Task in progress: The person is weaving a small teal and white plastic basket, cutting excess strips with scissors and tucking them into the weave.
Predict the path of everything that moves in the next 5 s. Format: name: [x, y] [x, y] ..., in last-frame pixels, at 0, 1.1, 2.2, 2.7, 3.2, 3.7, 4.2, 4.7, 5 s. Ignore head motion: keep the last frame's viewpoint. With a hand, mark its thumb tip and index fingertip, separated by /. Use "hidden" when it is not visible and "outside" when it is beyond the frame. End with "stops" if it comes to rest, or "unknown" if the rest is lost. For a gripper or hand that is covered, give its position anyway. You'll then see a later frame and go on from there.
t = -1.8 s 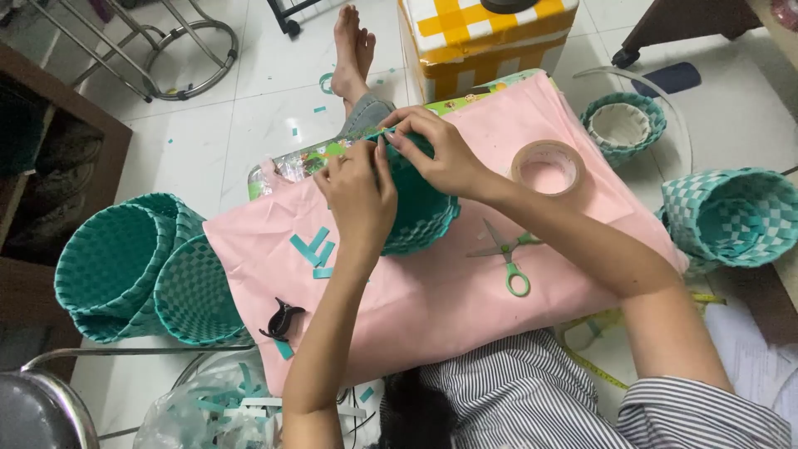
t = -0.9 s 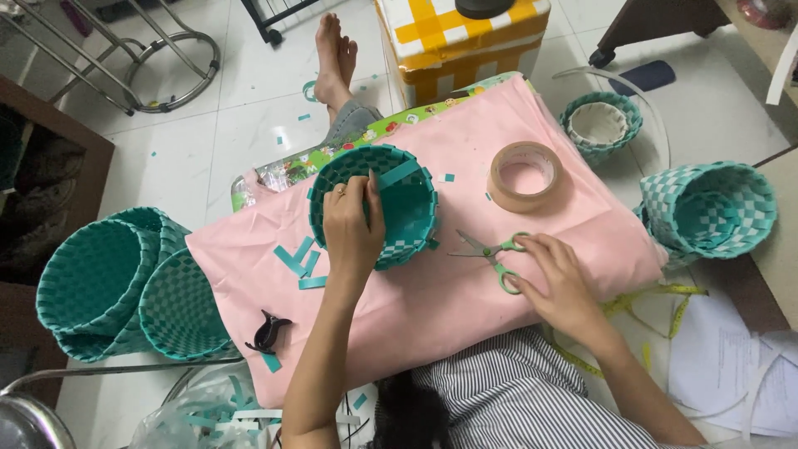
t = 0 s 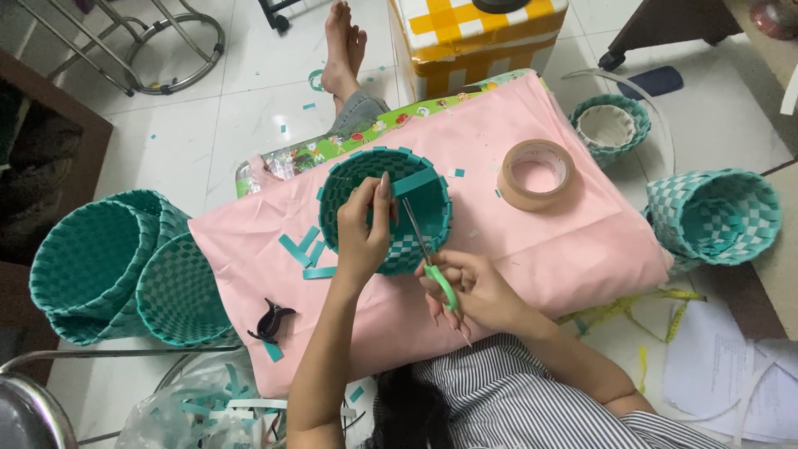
small teal and white woven basket: [389, 211] [393, 216] [397, 217] [400, 217] [401, 217] [401, 217] [404, 210] [404, 210] [401, 181]
green-handled scissors: [429, 259] [428, 247] [434, 237] [437, 236] [437, 235] [435, 233] [515, 203] [488, 235] [496, 235]
short teal strip offcut: hidden hidden hidden hidden hidden hidden [360, 176] [304, 181] [312, 185]
left hand: [380, 181]/[400, 200] [386, 190]/[404, 209] [395, 192]/[408, 217] [396, 190]/[409, 219] [396, 190]/[410, 217] [395, 192]/[410, 217] [353, 175]/[374, 199] [289, 163]/[304, 184] [332, 157]/[344, 140]
right hand: [428, 283]/[421, 272] [424, 267]/[422, 255] [433, 258]/[429, 252] [436, 256]/[431, 247] [436, 253]/[430, 246] [433, 250]/[428, 243] [497, 226]/[511, 188] [504, 255]/[503, 226] [501, 201]/[492, 186]

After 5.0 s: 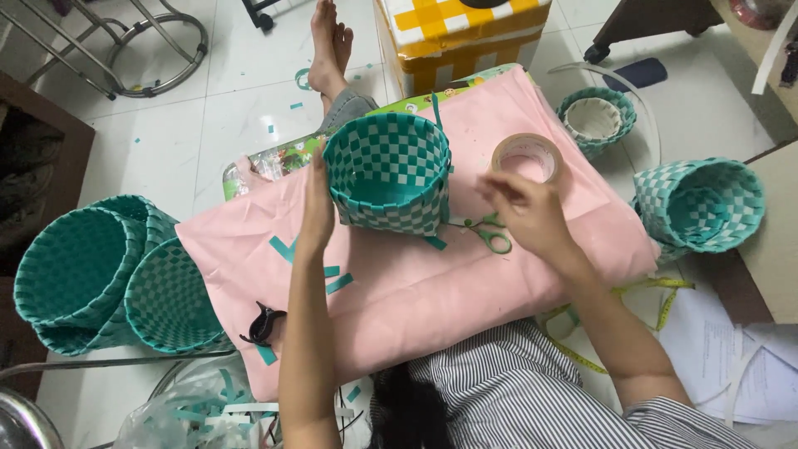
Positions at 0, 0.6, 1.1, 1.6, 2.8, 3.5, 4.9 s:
small teal and white woven basket: [387, 175] [415, 181] [436, 209] [423, 233] [423, 241] [422, 246] [417, 245]
short teal strip offcut: [297, 183] [313, 192] [326, 200] stops
left hand: [317, 153]/[329, 136] [365, 194]/[350, 135] [381, 218]/[388, 171] [357, 276]/[389, 186] [365, 264]/[384, 193] [363, 265]/[389, 199] [368, 267]/[391, 199]
right hand: [488, 193]/[478, 178] [489, 138]/[466, 149] [466, 173]/[458, 149] [435, 184]/[439, 157] [432, 196]/[437, 195] [435, 197]/[432, 185] [426, 192]/[432, 186]

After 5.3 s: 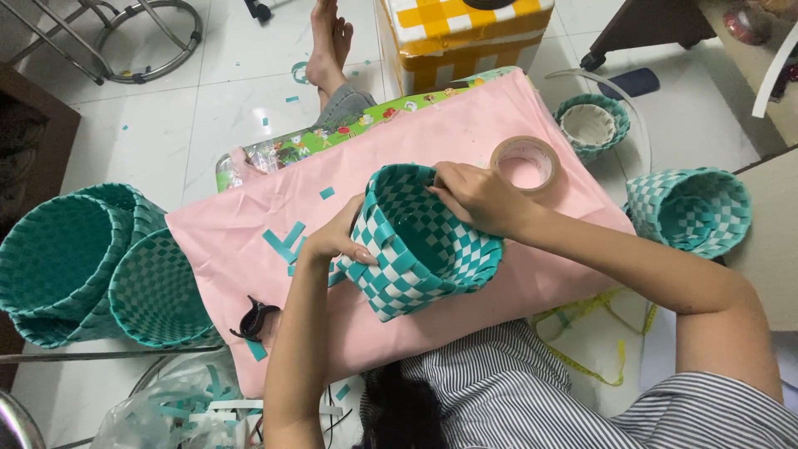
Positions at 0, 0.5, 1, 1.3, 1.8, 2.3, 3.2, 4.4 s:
small teal and white woven basket: [423, 241] [424, 240] [422, 244] [421, 246] [424, 247] [424, 248] [422, 242] [384, 159]
left hand: [373, 261]/[392, 189] [374, 261]/[392, 189] [368, 264]/[396, 196] [369, 269]/[399, 197] [378, 275]/[406, 198] [377, 275]/[407, 195] [373, 272]/[403, 190] [319, 159]/[332, 160]
right hand: [434, 186]/[440, 183] [433, 185]/[443, 183] [434, 185]/[434, 185] [433, 186]/[428, 188] [436, 197]/[436, 165] [437, 189]/[447, 187] [439, 177]/[442, 176] [424, 115]/[429, 108]

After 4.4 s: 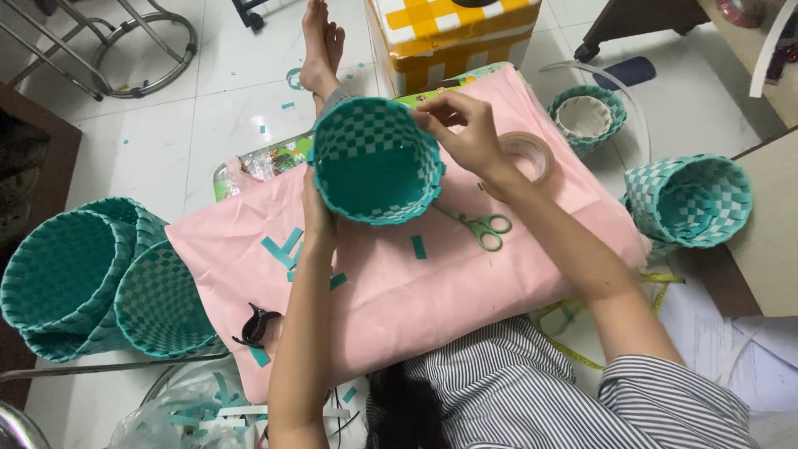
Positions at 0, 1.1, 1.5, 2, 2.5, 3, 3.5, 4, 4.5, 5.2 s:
small teal and white woven basket: [377, 162] [387, 176] [375, 170] [372, 172] [402, 190] [403, 191] [401, 190] [380, 168] [374, 191] [391, 202]
left hand: [313, 165]/[326, 165] [316, 163]/[329, 145] [319, 167]/[331, 149] [321, 168]/[333, 149] [329, 171]/[343, 144] [332, 173]/[345, 144] [328, 174]/[340, 144] [321, 178]/[321, 153] [310, 184]/[315, 166] [277, 246]/[291, 231]
right hand: [412, 117]/[417, 110] [455, 118]/[414, 126] [448, 125]/[416, 133] [425, 179]/[442, 128] [445, 132]/[424, 151] [459, 133]/[441, 157] [449, 126]/[435, 157] [443, 127]/[432, 163] [455, 133]/[434, 163] [460, 138]/[434, 162]

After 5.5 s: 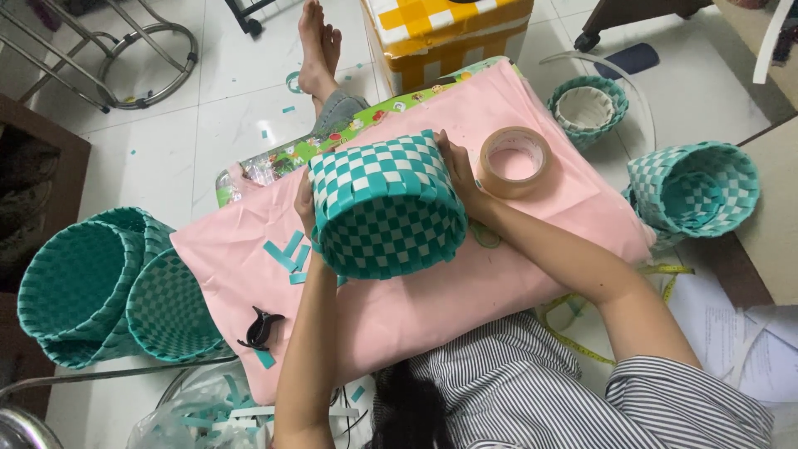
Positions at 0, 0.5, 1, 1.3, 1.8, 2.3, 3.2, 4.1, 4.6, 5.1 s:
small teal and white woven basket: [387, 203] [355, 153] [368, 138] [361, 146] [377, 152] [378, 161] [374, 158] [380, 158] [374, 158] [373, 157]
left hand: [293, 178]/[312, 171] [291, 164]/[319, 165] [333, 167]/[293, 147] [353, 168]/[278, 146] [348, 169]/[321, 158] [400, 192]/[353, 146] [407, 200]/[366, 152] [417, 203]/[392, 145] stops
right hand: [450, 136]/[424, 163] [407, 194]/[414, 104] [447, 121]/[424, 109] [430, 131]/[398, 133] [424, 133]/[415, 126] [414, 148]/[411, 126] [392, 194]/[385, 181] [402, 188]/[413, 191] [405, 189]/[404, 173] [400, 176]/[409, 170]

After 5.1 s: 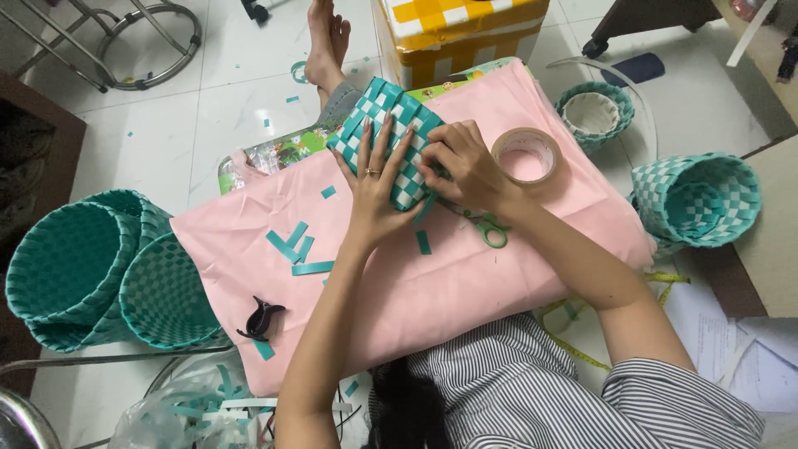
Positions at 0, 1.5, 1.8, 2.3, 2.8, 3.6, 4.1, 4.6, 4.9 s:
left hand: [431, 195]/[413, 134] [428, 193]/[406, 136] [429, 193]/[407, 137] [427, 195]/[404, 137] [429, 194]/[404, 138] [431, 195]/[407, 138] [431, 193]/[334, 137] [418, 184]/[357, 123] [422, 185]/[371, 124]
right hand: [415, 165]/[425, 160] [411, 161]/[420, 158] [411, 158]/[419, 159] [418, 165]/[419, 163] [416, 172]/[412, 166] [447, 129]/[443, 143] [450, 132]/[444, 138] [447, 136]/[433, 129] [458, 122]/[441, 138]

